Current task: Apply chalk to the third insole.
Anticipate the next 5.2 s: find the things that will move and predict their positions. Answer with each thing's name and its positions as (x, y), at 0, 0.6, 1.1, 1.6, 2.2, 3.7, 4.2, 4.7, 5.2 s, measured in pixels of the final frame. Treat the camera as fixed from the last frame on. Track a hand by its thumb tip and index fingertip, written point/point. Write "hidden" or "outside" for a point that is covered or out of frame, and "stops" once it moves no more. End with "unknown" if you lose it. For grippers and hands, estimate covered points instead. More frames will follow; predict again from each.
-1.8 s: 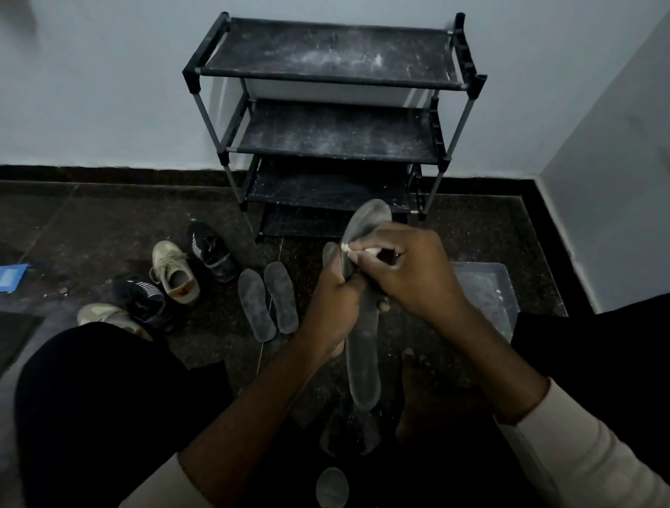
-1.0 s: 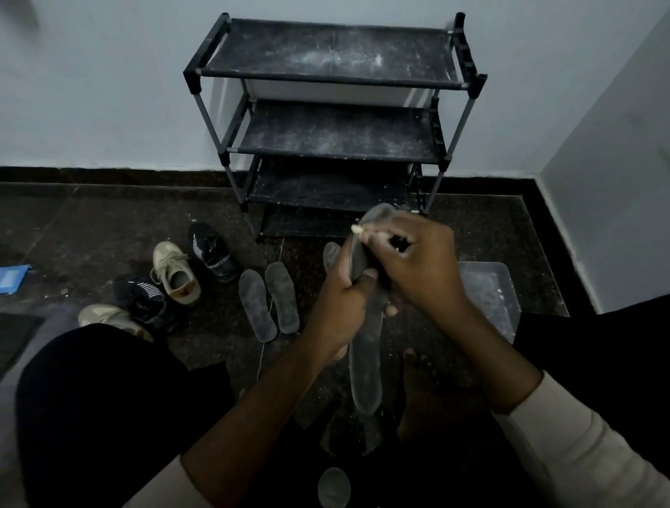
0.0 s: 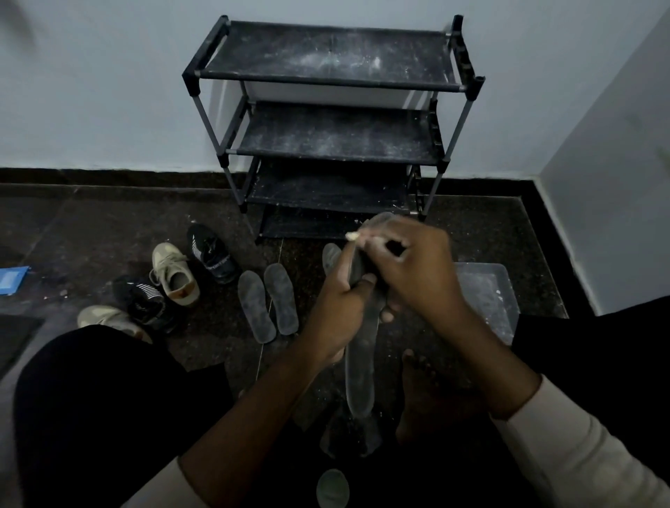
plain dark grey insole: (364, 316) (365, 319) (361, 320) (366, 322) (364, 320) (366, 327) (363, 328) (364, 330) (363, 321)
small off-white chalk piece: (355, 237) (364, 226) (359, 253) (375, 234) (376, 232) (365, 231) (353, 249) (365, 230) (386, 225)
left hand: (374, 274)/(376, 236) (379, 276)/(376, 230) (367, 268)/(359, 240) (367, 273)/(367, 246) (367, 272)/(366, 244) (376, 274)/(380, 242) (373, 272)/(381, 250) (378, 277)/(379, 236) (369, 276)/(366, 235)
right hand: (369, 239)/(362, 232) (377, 231)/(371, 225) (365, 256)/(361, 247) (385, 234)/(379, 231) (383, 233)/(380, 235) (374, 233)/(368, 230) (363, 251)/(355, 246) (375, 231)/(371, 229) (388, 224)/(385, 222)

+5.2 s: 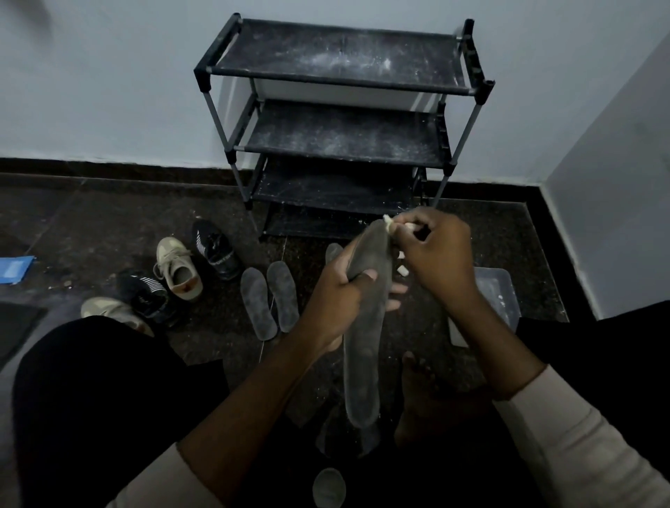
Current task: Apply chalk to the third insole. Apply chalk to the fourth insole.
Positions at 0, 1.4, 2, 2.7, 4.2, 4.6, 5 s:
plain dark grey insole: (366, 319) (323, 305) (317, 311) (320, 320) stops
grey insole with white zigzag marks: (334, 253) (334, 253) (334, 253) (331, 265) (323, 183) (307, 178) (298, 167)
small off-white chalk piece: (393, 224) (319, 288) (312, 292) (340, 278) (337, 208) (323, 245) (329, 240)
left hand: (374, 274)/(372, 234) (303, 286)/(299, 280) (299, 288)/(297, 285) (337, 279)/(323, 276) (311, 191)/(342, 192) (297, 188)/(341, 203) (289, 186)/(337, 199)
right hand: (395, 223)/(392, 222) (321, 289)/(318, 290) (311, 293)/(311, 295) (339, 279)/(340, 285) (341, 207)/(338, 207) (326, 251)/(319, 241) (326, 245)/(322, 232)

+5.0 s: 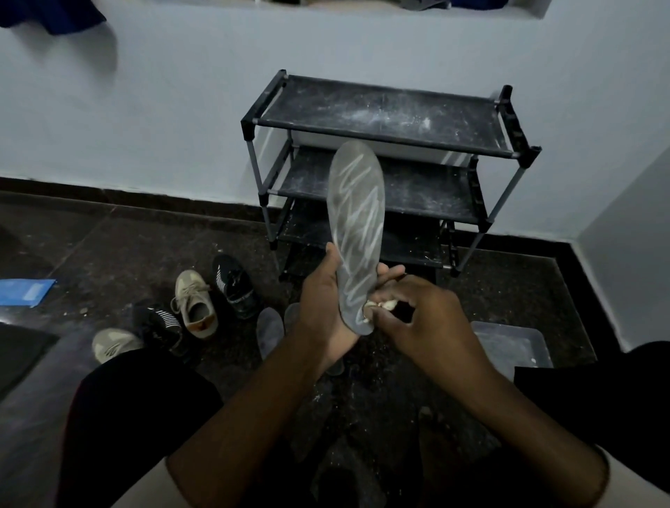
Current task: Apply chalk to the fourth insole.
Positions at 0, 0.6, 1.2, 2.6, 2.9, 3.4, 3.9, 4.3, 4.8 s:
grey insole with white zigzag marks: (356, 237) (348, 222) (361, 226) (381, 231) (384, 238) (366, 233) (374, 237) (381, 239) (358, 230)
small off-white chalk piece: (375, 308) (373, 303) (368, 305) (365, 296) (366, 300) (359, 326) (371, 295) (368, 295) (373, 305)
left hand: (333, 246)/(387, 266) (326, 238)/(372, 249) (339, 241)/(387, 255) (351, 246)/(392, 258) (359, 249)/(399, 262) (343, 241)/(389, 257) (353, 248)/(393, 265) (358, 252)/(402, 264) (336, 248)/(390, 263)
right hand: (371, 313)/(367, 299) (371, 305)/(366, 295) (376, 302)/(368, 305) (370, 295)/(362, 290) (372, 298)/(363, 295) (364, 324)/(355, 320) (375, 292)/(367, 288) (369, 296)/(364, 289) (372, 306)/(367, 301)

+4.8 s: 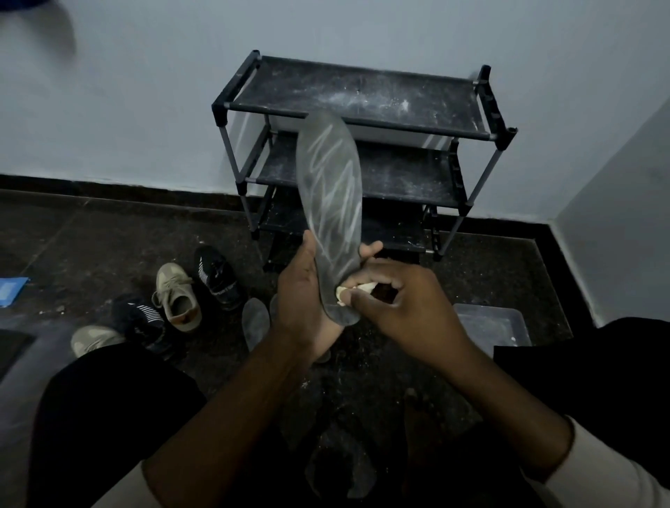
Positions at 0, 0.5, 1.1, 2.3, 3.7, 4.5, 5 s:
grey insole with white zigzag marks: (334, 217) (321, 240) (327, 238) (343, 244) (355, 254) stops
small off-white chalk piece: (349, 292) (347, 293) (337, 308) (345, 286) (353, 285) (360, 284) (353, 294)
left hand: (311, 235)/(366, 249) (294, 221)/(358, 243) (298, 223)/(366, 248) (310, 228)/(359, 238) (327, 238)/(367, 249) (328, 235)/(371, 245) (326, 234)/(374, 245)
right hand: (347, 293)/(343, 288) (347, 294)/(345, 288) (338, 305)/(333, 305) (344, 287)/(337, 284) (344, 285)/(345, 289) (355, 280)/(356, 286) (347, 294)/(348, 301)

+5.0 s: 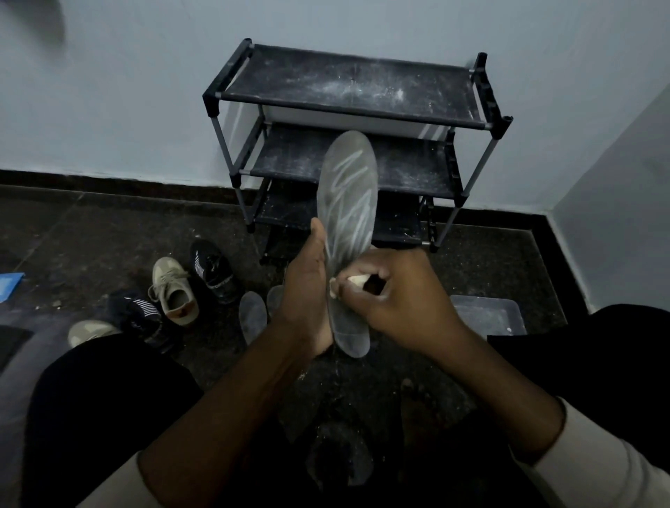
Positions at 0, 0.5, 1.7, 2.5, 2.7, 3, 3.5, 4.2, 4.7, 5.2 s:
small off-white chalk piece: (344, 284) (354, 277) (357, 278) (357, 267) (362, 258) (360, 255) (358, 260) (364, 250) (362, 261) (359, 251)
left hand: (318, 225)/(366, 236) (313, 226)/(362, 236) (311, 223)/(367, 238) (310, 220)/(365, 228) (314, 221)/(366, 231) (318, 222)/(366, 232) (318, 223)/(366, 234) (324, 225)/(369, 233) (321, 227)/(368, 237) (329, 235)/(373, 241)
right hand: (339, 284)/(339, 291) (349, 276)/(351, 283) (353, 278)/(356, 282) (360, 280)/(353, 261) (366, 264)/(364, 257) (366, 259)/(363, 254) (365, 264)/(362, 260) (373, 252)/(368, 250) (371, 263)/(369, 267) (366, 253)/(359, 253)

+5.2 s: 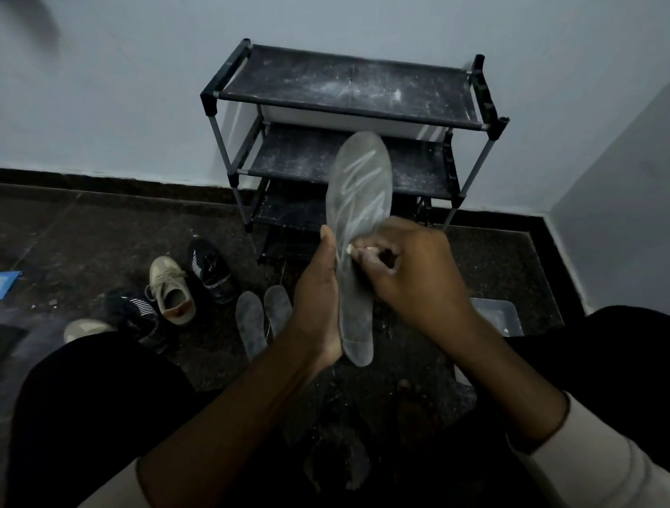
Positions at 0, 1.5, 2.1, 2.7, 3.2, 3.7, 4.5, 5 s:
grey insole with white zigzag marks: (356, 243) (358, 254) (360, 257) (370, 259) (372, 266) (370, 266) (369, 263) (366, 262)
small off-white chalk piece: (354, 249) (345, 279) (353, 267) (357, 263) (355, 248) (352, 248) (366, 250) (366, 244)
left hand: (324, 233)/(369, 239) (332, 241)/(377, 246) (329, 243)/(374, 252) (379, 300)/(388, 258) (382, 302)/(391, 251) (377, 298)/(392, 255) (378, 299)/(389, 247) (377, 299)/(374, 234)
right hand: (361, 252)/(354, 251) (348, 281)/(337, 275) (354, 273)/(346, 266) (362, 264)/(356, 258) (370, 247)/(360, 242) (367, 250)/(360, 247) (374, 250)/(368, 246) (374, 246)/(368, 241)

